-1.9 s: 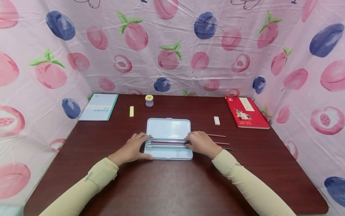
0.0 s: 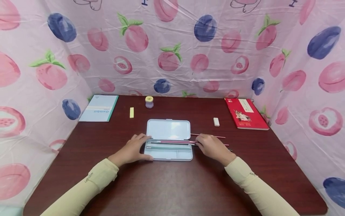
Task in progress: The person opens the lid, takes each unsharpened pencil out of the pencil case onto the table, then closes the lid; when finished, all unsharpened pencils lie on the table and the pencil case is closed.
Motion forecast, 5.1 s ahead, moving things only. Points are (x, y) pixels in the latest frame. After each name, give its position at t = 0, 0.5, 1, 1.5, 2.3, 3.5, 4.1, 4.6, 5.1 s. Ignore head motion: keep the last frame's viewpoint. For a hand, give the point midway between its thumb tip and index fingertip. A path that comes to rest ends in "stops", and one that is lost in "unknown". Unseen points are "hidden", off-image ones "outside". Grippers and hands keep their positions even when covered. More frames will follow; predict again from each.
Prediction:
red pencil: (177, 143) (190, 143) (200, 145) (206, 147) (213, 148) (214, 152) (214, 152) (214, 152) hidden
right hand: (199, 144) (210, 147) (220, 149) (225, 151) (231, 154) (234, 156) (234, 156) (227, 153) (199, 150)

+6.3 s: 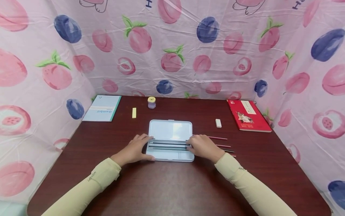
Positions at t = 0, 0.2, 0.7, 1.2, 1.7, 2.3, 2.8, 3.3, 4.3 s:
dark navy pencil with white eraser: (170, 144) (171, 145) (171, 145) (171, 144) (171, 143) (173, 143) (180, 144) (192, 146) (206, 150)
right hand: (190, 148) (190, 148) (190, 146) (190, 145) (190, 146) (193, 145) (202, 147) (213, 150) (226, 153)

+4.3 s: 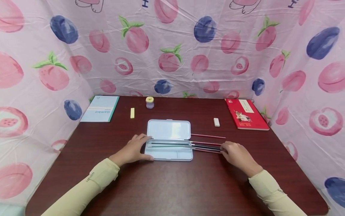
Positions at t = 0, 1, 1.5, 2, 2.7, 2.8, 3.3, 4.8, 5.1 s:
dark navy pencil with white eraser: (204, 149) (212, 151) (214, 153) (214, 155) (214, 155) (214, 155) hidden hidden hidden
right hand: (224, 152) (230, 156) (235, 158) (234, 161) (226, 156) (222, 155) (198, 151) (189, 145) (189, 145)

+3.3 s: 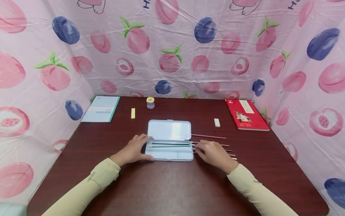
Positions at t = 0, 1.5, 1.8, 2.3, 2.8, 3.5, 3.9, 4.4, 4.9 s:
green pencil: (169, 146) (169, 146) (169, 145) (170, 144) (170, 144) (173, 144) (181, 146) (191, 150) (200, 154)
right hand: (199, 151) (190, 146) (190, 145) (190, 144) (190, 144) (196, 146) (202, 149) (212, 154) (222, 159)

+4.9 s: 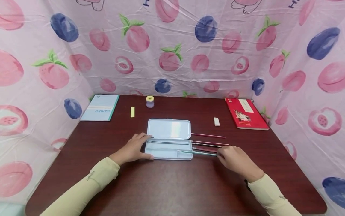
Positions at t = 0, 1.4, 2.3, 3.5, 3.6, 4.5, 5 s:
green pencil: (200, 153) (216, 160) (215, 165) stops
right hand: (222, 158) (236, 168) (238, 170) (202, 150) (199, 148) (188, 146) (188, 146)

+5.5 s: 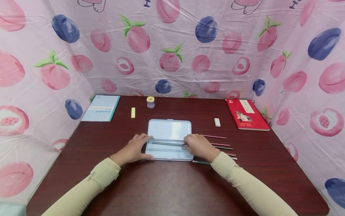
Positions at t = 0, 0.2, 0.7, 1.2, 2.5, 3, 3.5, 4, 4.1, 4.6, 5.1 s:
blue pencil: (170, 143) (171, 143) (183, 138) (197, 134) (212, 130) (210, 132) stops
left hand: (157, 147) (157, 148) (157, 148) (157, 148) (159, 149) (158, 154) (158, 155) (158, 153) (158, 152) (158, 150) (157, 149)
right hand: (189, 146) (190, 145) (201, 141) (213, 138) (230, 135) (224, 134) (220, 135) (210, 131) (204, 132) (187, 146) (187, 151)

